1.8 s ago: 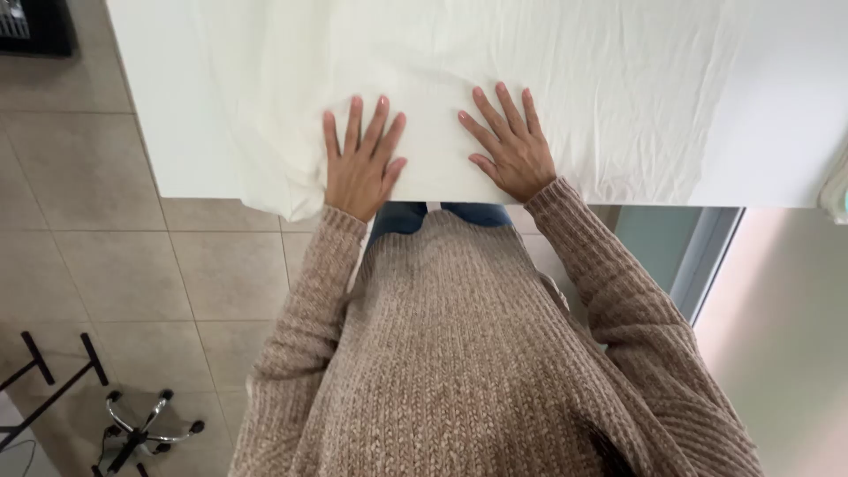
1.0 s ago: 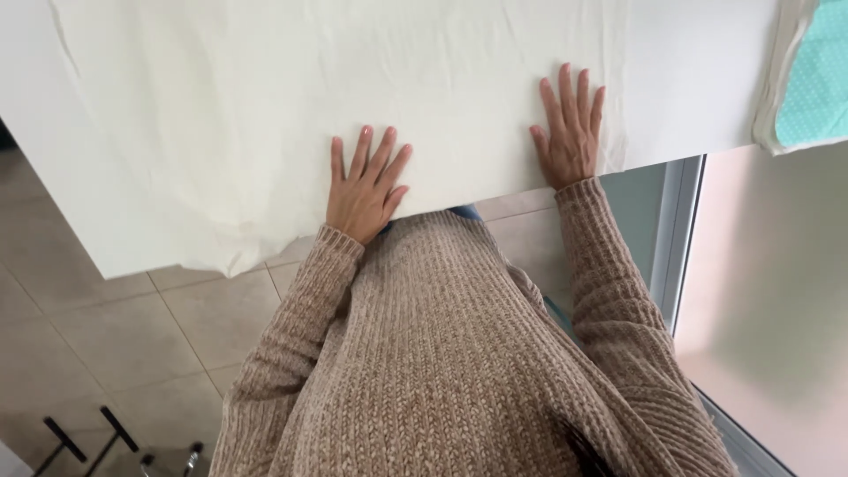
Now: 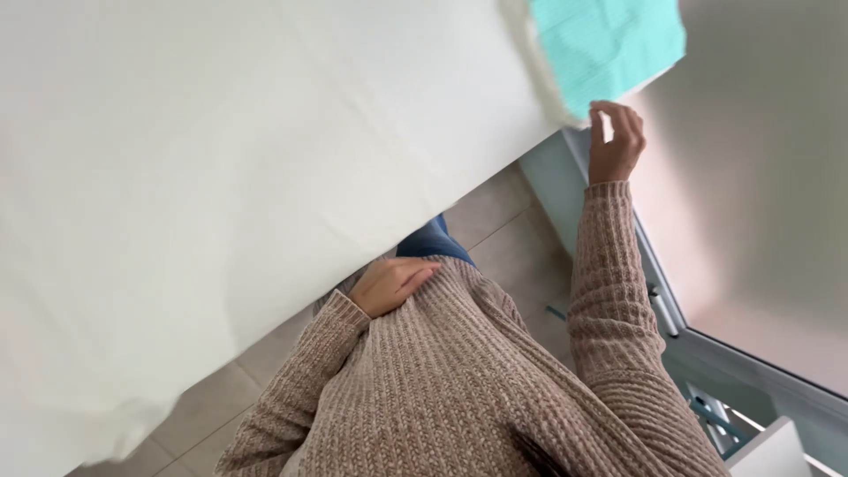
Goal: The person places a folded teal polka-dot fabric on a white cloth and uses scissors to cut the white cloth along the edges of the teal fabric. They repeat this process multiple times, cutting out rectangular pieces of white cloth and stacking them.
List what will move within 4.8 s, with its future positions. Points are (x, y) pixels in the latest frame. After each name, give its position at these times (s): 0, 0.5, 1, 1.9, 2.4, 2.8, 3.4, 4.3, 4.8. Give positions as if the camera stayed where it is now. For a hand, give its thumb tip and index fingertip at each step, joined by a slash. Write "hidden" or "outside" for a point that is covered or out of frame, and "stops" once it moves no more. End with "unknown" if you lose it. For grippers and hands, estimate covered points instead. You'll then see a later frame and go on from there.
teal polka-dot fabric square: (607, 42) (554, 32) (579, 58) (416, 215) (323, 196) (337, 200) (335, 207) (335, 197) (339, 201)
left hand: (427, 273)/(440, 264) (481, 224)/(495, 213) (529, 187)/(535, 179) (338, 223)/(322, 196) (296, 249)/(276, 227) (320, 250)/(300, 235) (323, 266)/(290, 251) (330, 270)/(280, 253) (332, 270)/(284, 250)
right hand: (592, 106)/(591, 104) (533, 129)/(532, 122) (567, 138)/(566, 138) (510, 158)/(514, 157) (439, 181)/(437, 169) (434, 184)/(437, 177) (442, 196)/(451, 194) (450, 195)/(459, 195) (448, 198)/(457, 198)

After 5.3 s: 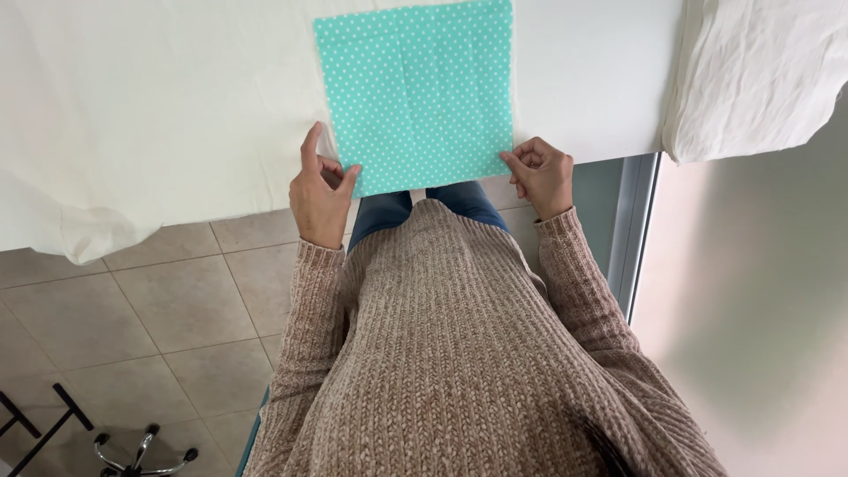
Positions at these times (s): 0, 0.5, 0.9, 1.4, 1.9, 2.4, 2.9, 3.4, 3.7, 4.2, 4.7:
teal polka-dot fabric square: (419, 99) (420, 97) (420, 99) (422, 98) (472, 119) stops
metal scissors: hidden hidden hidden hidden hidden hidden hidden outside (501, 177) (401, 270) (408, 247)
left hand: (355, 170)/(317, 123) (355, 166)/(318, 124) (353, 156)/(319, 114) (353, 155)/(323, 117) (402, 87)/(379, 44) (410, 77)/(394, 29) (354, 117)/(316, 83) (371, 205)/(369, 190) (393, 213)/(392, 204) (382, 217)/(377, 209) (382, 214)/(378, 209)
right hand: (506, 156)/(514, 160) (506, 154)/(514, 156) (502, 113)/(512, 112) (504, 113)/(513, 111) (378, 104)/(391, 37) (472, 34)/outside outside outside (519, 186)/(502, 175) (389, 299)/(393, 278) (392, 268)/(398, 263)

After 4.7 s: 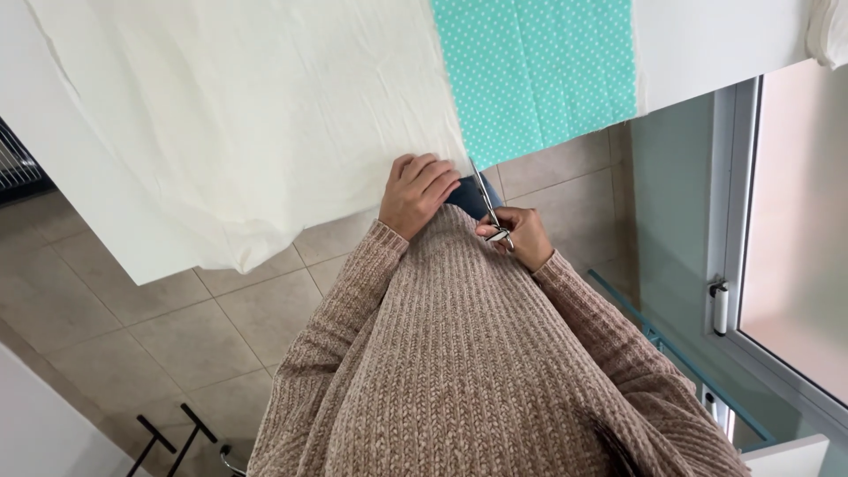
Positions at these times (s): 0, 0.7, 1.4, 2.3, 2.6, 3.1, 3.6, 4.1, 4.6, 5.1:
metal scissors: (490, 211) (490, 201) (487, 187) (486, 164) (487, 160) (486, 142) (481, 123) (478, 105) (476, 89) (477, 77)
left hand: (463, 177)/(458, 172) (462, 176)/(460, 171) (462, 176)/(459, 174) (447, 175)/(456, 160) stops
right hand: (476, 232)/(481, 227) (473, 223)/(478, 225) (470, 209)/(476, 215) (467, 182)/(477, 201) (466, 179)/(479, 199) (467, 160)/(480, 184) (464, 143)/(476, 167) (457, 127)/(471, 151) (457, 113)/(470, 134) (458, 102)/(472, 124)

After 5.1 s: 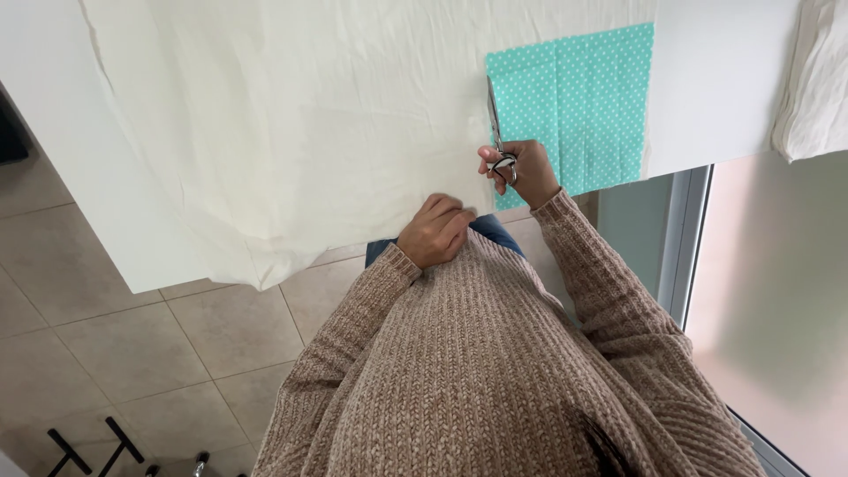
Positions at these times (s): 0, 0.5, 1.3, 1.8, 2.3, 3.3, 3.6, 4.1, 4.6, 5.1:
metal scissors: (497, 134) (498, 123) (498, 112) (600, 108) (683, 18) outside (695, 1) (675, 3) (661, 4) (648, 5)
left hand: (465, 220)/(475, 213) (467, 220)/(475, 215) (469, 221)/(477, 216) (472, 215)/(480, 196) (559, 123)/(535, 83) (563, 106)/(540, 66) stops
right hand: (477, 154)/(488, 174) (478, 141)/(489, 160) (476, 129)/(489, 151) (588, 147)/(591, 142) (701, 58)/(695, 44) (723, 39)/(716, 19) (724, 41)/(716, 22) (703, 43)/(693, 23) (692, 43)/(681, 23) (675, 43)/(664, 22)

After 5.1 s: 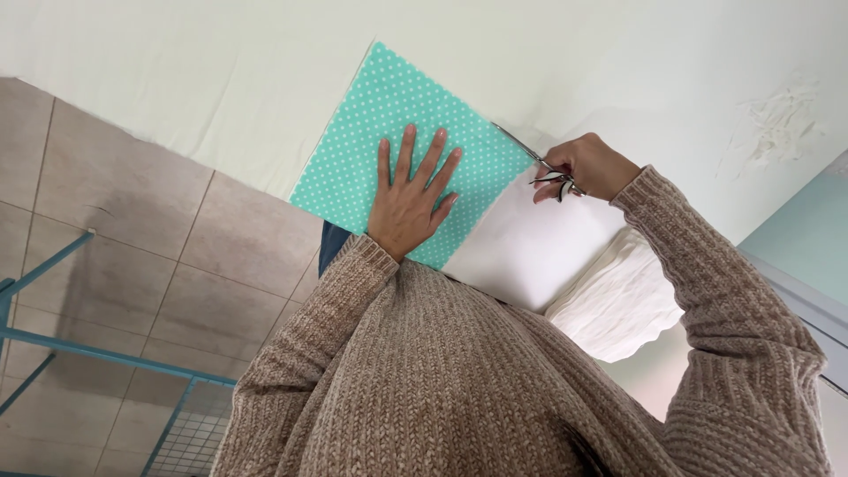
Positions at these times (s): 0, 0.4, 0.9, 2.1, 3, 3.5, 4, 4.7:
metal scissors: (539, 159) (533, 155) (528, 148) (515, 135) (499, 121) (488, 111) (478, 104) (467, 95)
right hand: (541, 197)/(540, 177) (533, 193)/(534, 175) (527, 187)/(528, 170) (517, 177)/(518, 159) (501, 167)/(502, 146) (491, 155)/(492, 134) (484, 151)/(482, 129) (474, 140)/(472, 119)

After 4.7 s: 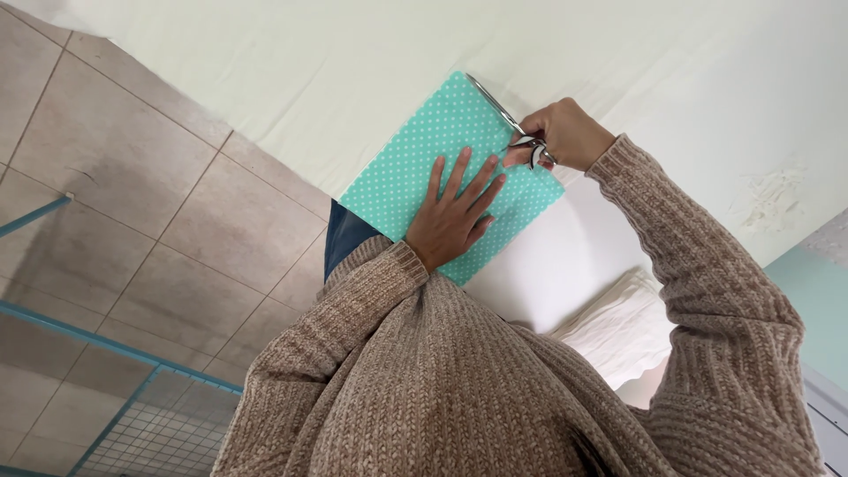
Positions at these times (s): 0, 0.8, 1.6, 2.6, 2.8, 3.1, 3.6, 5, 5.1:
teal polka-dot fabric square: (454, 180) (454, 180) (454, 180) (446, 186) (461, 218) (463, 225) (470, 224) (493, 223) (498, 223)
metal scissors: (514, 123) (503, 109) (501, 106) (614, 219) (614, 241) (582, 271) (535, 163) (529, 285) (528, 285)
left hand: (494, 211)/(507, 172) (493, 211)/(506, 173) (495, 215)/(503, 173) (488, 208)/(487, 161) (487, 251)/(497, 209) (482, 260)/(492, 215) (480, 234)/(488, 193) (501, 205)/(519, 197) (475, 229)/(485, 228)
right hand: (515, 165)/(514, 146) (501, 153)/(504, 136) (497, 141)/(510, 135) (579, 222)/(592, 217) (581, 245)/(591, 234) (551, 276)/(563, 265) (534, 197)/(541, 185) (524, 282)/(518, 273) (507, 276)/(522, 270)

